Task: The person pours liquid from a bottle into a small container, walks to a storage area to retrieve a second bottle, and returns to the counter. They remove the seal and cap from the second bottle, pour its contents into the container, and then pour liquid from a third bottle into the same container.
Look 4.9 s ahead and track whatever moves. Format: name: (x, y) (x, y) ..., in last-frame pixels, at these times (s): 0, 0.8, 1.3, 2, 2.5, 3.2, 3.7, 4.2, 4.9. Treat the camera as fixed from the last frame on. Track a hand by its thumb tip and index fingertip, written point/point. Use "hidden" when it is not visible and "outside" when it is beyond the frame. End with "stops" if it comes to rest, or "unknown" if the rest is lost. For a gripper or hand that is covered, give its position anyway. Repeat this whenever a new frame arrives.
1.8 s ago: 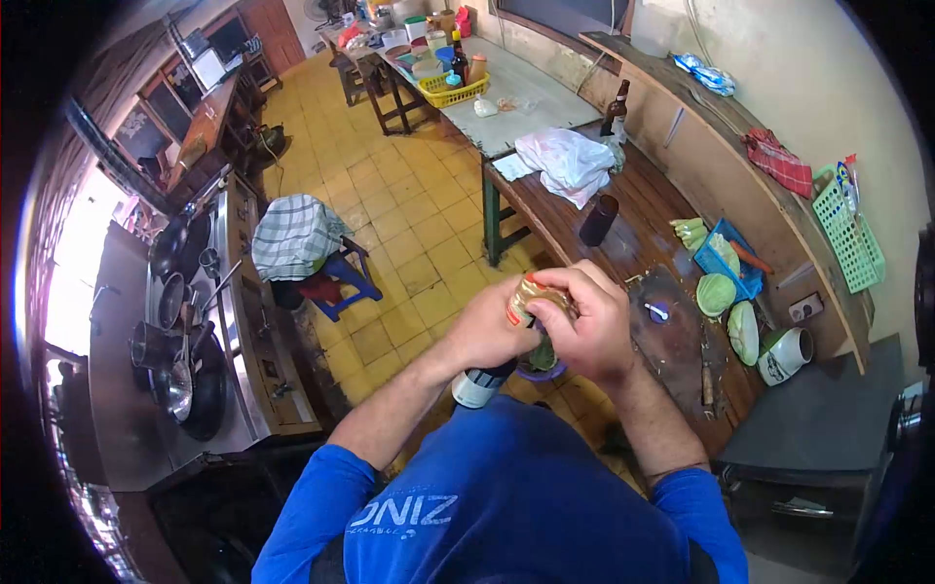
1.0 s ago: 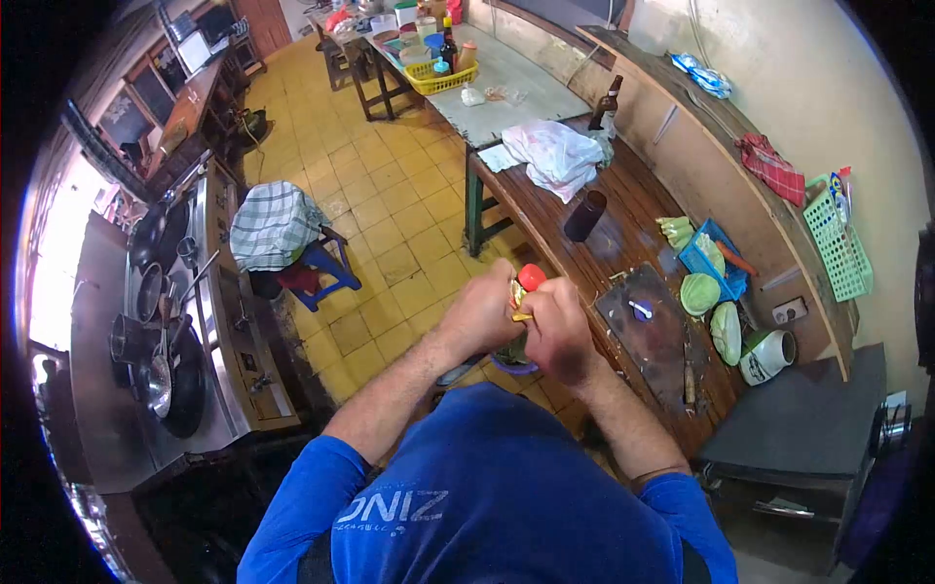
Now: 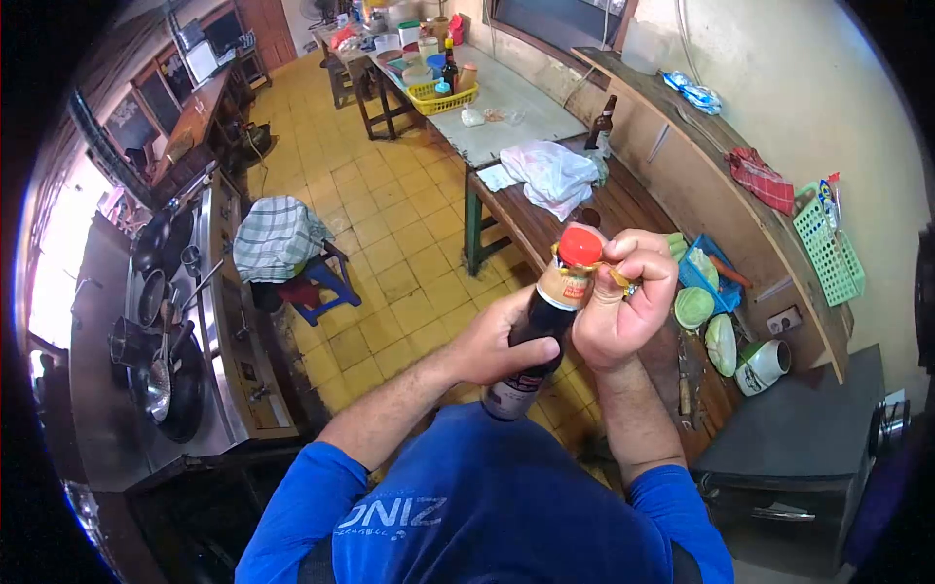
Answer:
dark sauce bottle with red and white label: (532, 343) (515, 373) (514, 377) (506, 367) (500, 364) (485, 367) (509, 379) (541, 394) (500, 332)
red bottle cap: (580, 244) (553, 277) (562, 294) (543, 271) (534, 264) (503, 274) (575, 312) (617, 364) (540, 289)
gold bottle neck seal: (574, 280) (545, 308) (549, 328) (529, 306) (530, 315) (516, 317) (545, 330) (509, 292) (515, 321)
left hand: (559, 348)/(566, 295) (543, 363)/(538, 339) (530, 368)/(548, 350) (521, 361)/(542, 337) (514, 353)/(536, 330) (473, 357)/(520, 351) (527, 395)/(541, 379) (558, 425)/(552, 400) (506, 339)/(489, 323)
right hand: (599, 258)/(620, 263) (558, 299)/(558, 302) (556, 334)/(564, 339) (550, 311)/(544, 296) (544, 307)/(519, 293) (536, 313)/(535, 321) (556, 319)/(566, 306) (505, 304)/(495, 304) (524, 313)/(520, 307)

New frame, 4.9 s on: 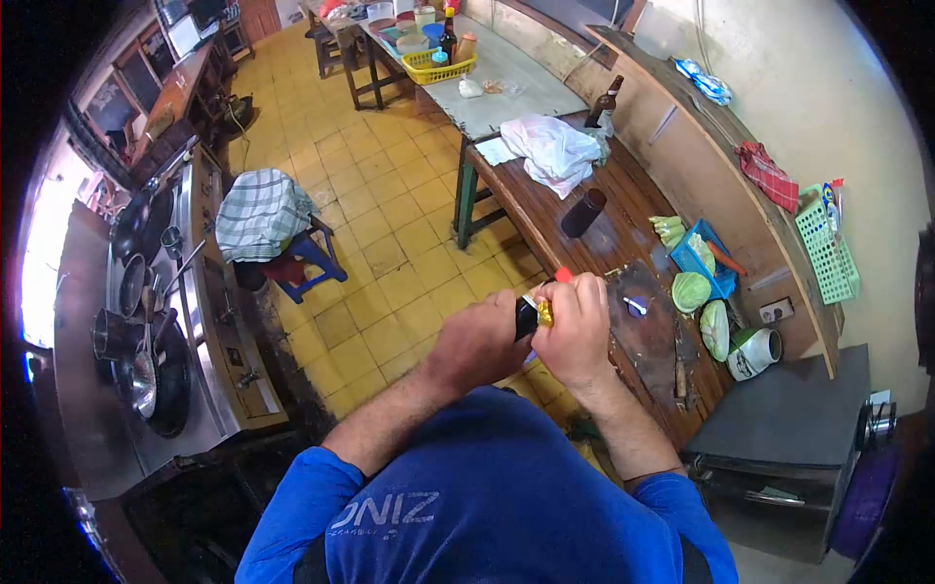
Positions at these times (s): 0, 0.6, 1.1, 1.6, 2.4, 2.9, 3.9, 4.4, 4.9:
dark sauce bottle with red and white label: (522, 320) (399, 312) (388, 333) (409, 303) (370, 203) (398, 192) (539, 154) (525, 94) (537, 110)
red bottle cap: (564, 276) (400, 252) (372, 309) (388, 281) (370, 189) (425, 193) hidden hidden (599, 230)
gold bottle neck seal: (542, 310) (547, 344) hidden hidden hidden hidden hidden hidden hidden
left hand: (528, 328)/(510, 310) (418, 302)/(409, 284) (403, 335)/(394, 321) (419, 309)/(414, 292) (379, 211)/(383, 200) (399, 201)/(408, 182) (546, 160)/(553, 152) (526, 103)/(543, 101) (542, 121)/(545, 115)
right hand: (550, 301)/(549, 295) (544, 335)/(542, 339) (518, 330)/(522, 332) (524, 332)/(526, 333) (535, 322)/(536, 322) (485, 184)/(480, 204) (561, 118)/(574, 131) (527, 77)/(543, 71) (595, 221)/(605, 227)

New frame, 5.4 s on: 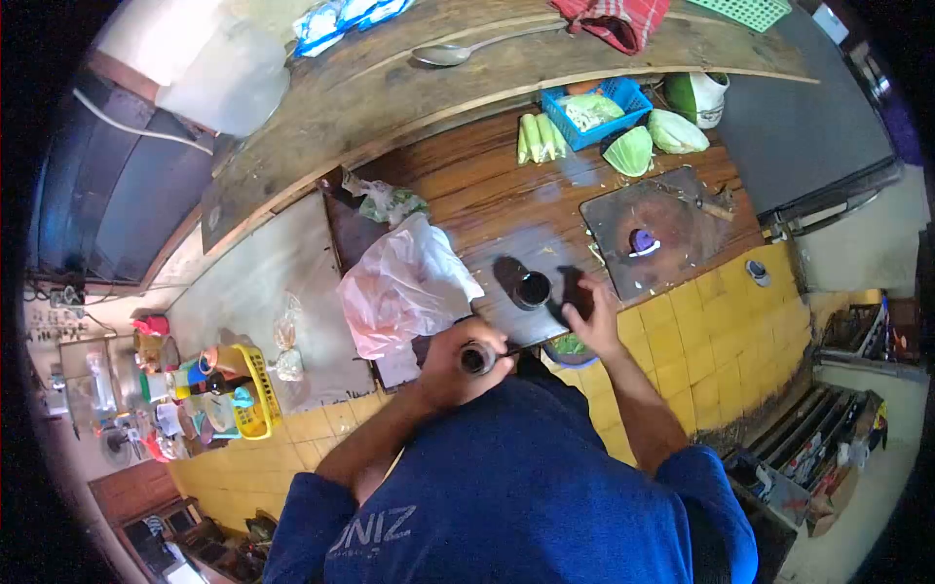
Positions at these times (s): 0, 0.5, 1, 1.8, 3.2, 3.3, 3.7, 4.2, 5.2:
dark sauce bottle with red and white label: (476, 358) (572, 345) (570, 333) (580, 346) (577, 349) stops
left hand: (508, 359)/(497, 347) (580, 371)/(575, 318) (412, 398)/(402, 385) (400, 427)/(397, 427) stops
right hand: (570, 305)/(587, 280) (546, 365)/(570, 327) (555, 356)/(574, 331) (570, 373)/(589, 343) (572, 377)/(588, 351) (572, 377)/(588, 352) (576, 379)/(594, 357) (574, 381)/(586, 358) (574, 382)/(595, 359)

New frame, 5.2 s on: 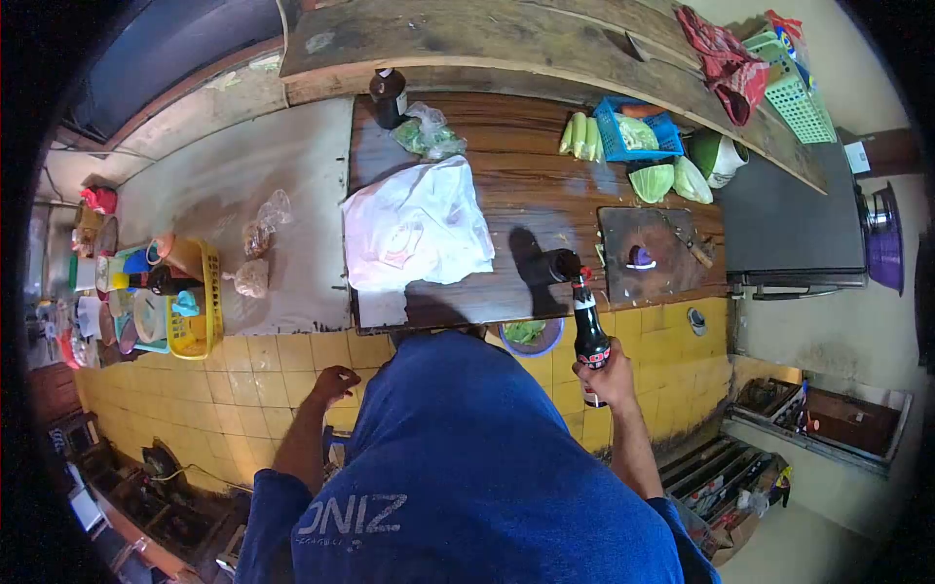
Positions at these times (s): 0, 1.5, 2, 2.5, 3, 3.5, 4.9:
dark sauce bottle with red and white label: (590, 339) (583, 321) (530, 309) (429, 335) (335, 360) (351, 357) (516, 160)
red bottle cap: (586, 272) (586, 272) (586, 272) (544, 297) (464, 343) (314, 424) (566, 124)
left hand: (359, 376)/(354, 376) (395, 364)/(389, 366) (565, 330)/(565, 266) (446, 353)/(410, 329) (347, 413)/(309, 395) (342, 408)/(312, 387) (503, 226)/(474, 169)
right hand: (579, 363)/(598, 346) (573, 342)/(597, 316) (541, 323)/(553, 266) (576, 266)/(573, 245) (424, 229)/(428, 211) (317, 427)/(293, 431) (545, 121)/(555, 114)

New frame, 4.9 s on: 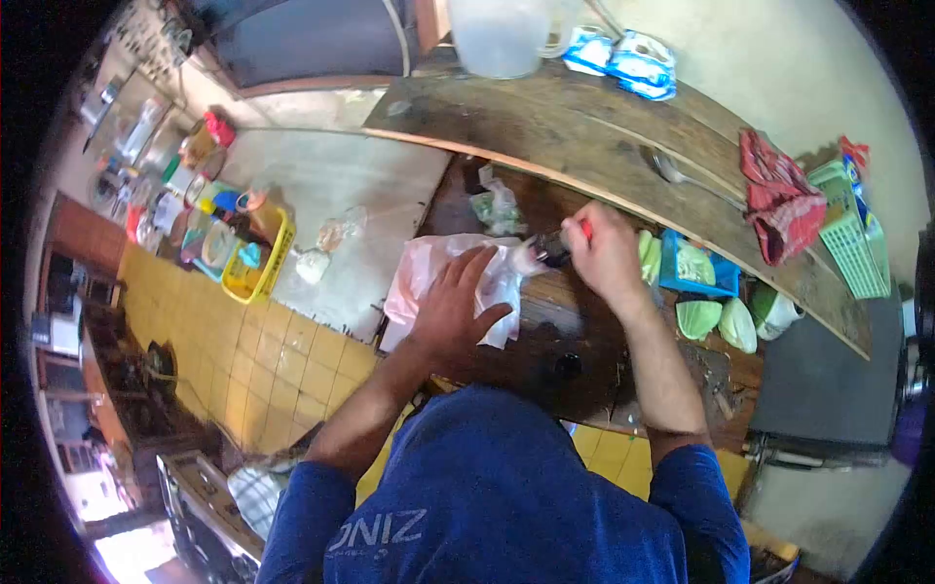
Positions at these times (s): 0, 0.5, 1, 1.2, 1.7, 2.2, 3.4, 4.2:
dark sauce bottle with red and white label: (544, 253) (545, 193) (536, 190) stops
orange plastic squeeze bottle: (263, 215) (263, 215) (263, 215) (266, 210) (280, 242) (320, 278) (340, 293) (327, 292)
orange nozzle cap: (253, 200) (253, 200) (253, 200) (257, 198) (282, 231) (315, 253) (339, 252) (387, 229)
left hand: (502, 304)/(491, 248) (364, 478)/(363, 483) (269, 263)/(254, 251) (276, 206)/(245, 192) (282, 240)/(278, 224) (313, 284)/(320, 251) (330, 310)/(339, 274) (330, 300)/(318, 267)
right hand: (565, 222)/(580, 218) (551, 140)/(562, 124) (432, 232)/(444, 205) (368, 282)/(378, 259) (278, 257)/(306, 224) (293, 253)/(312, 231) (329, 270)/(321, 245) (462, 155)/(497, 142)

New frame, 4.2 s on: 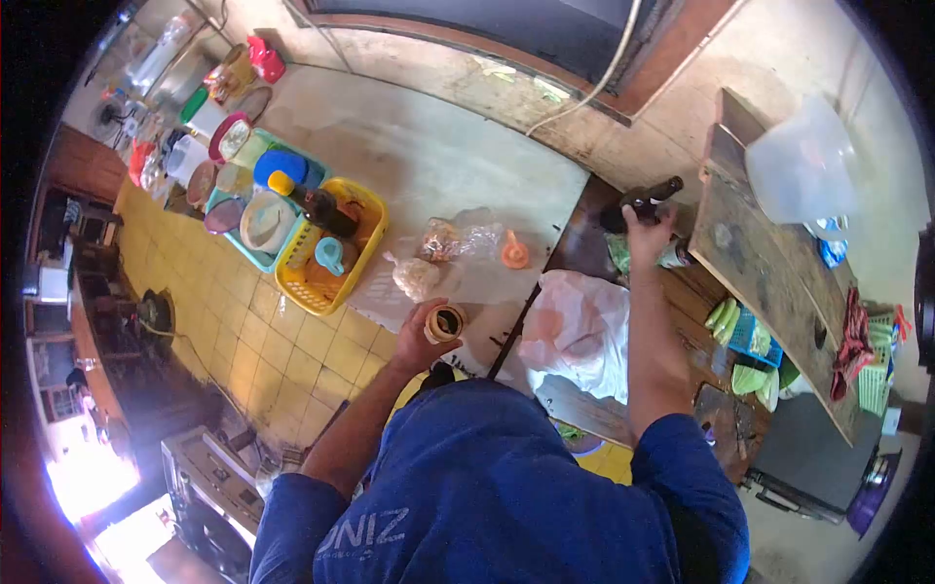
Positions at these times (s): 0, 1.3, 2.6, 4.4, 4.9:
orange plastic squeeze bottle: (444, 323) (474, 297) (466, 291) (456, 288) hidden
brown glass bottle: (637, 207) (534, 287) (434, 251) (407, 236) hidden
left hand: (458, 341)/(443, 297) (467, 311)/(467, 269) (470, 312)/(461, 279) (490, 425)/(492, 414) (525, 426)/(520, 435)
right hand: (629, 201)/(663, 198) (488, 301)/(497, 282) (580, 465)/(591, 457) (587, 503)/(589, 506) (527, 559)/(519, 565)

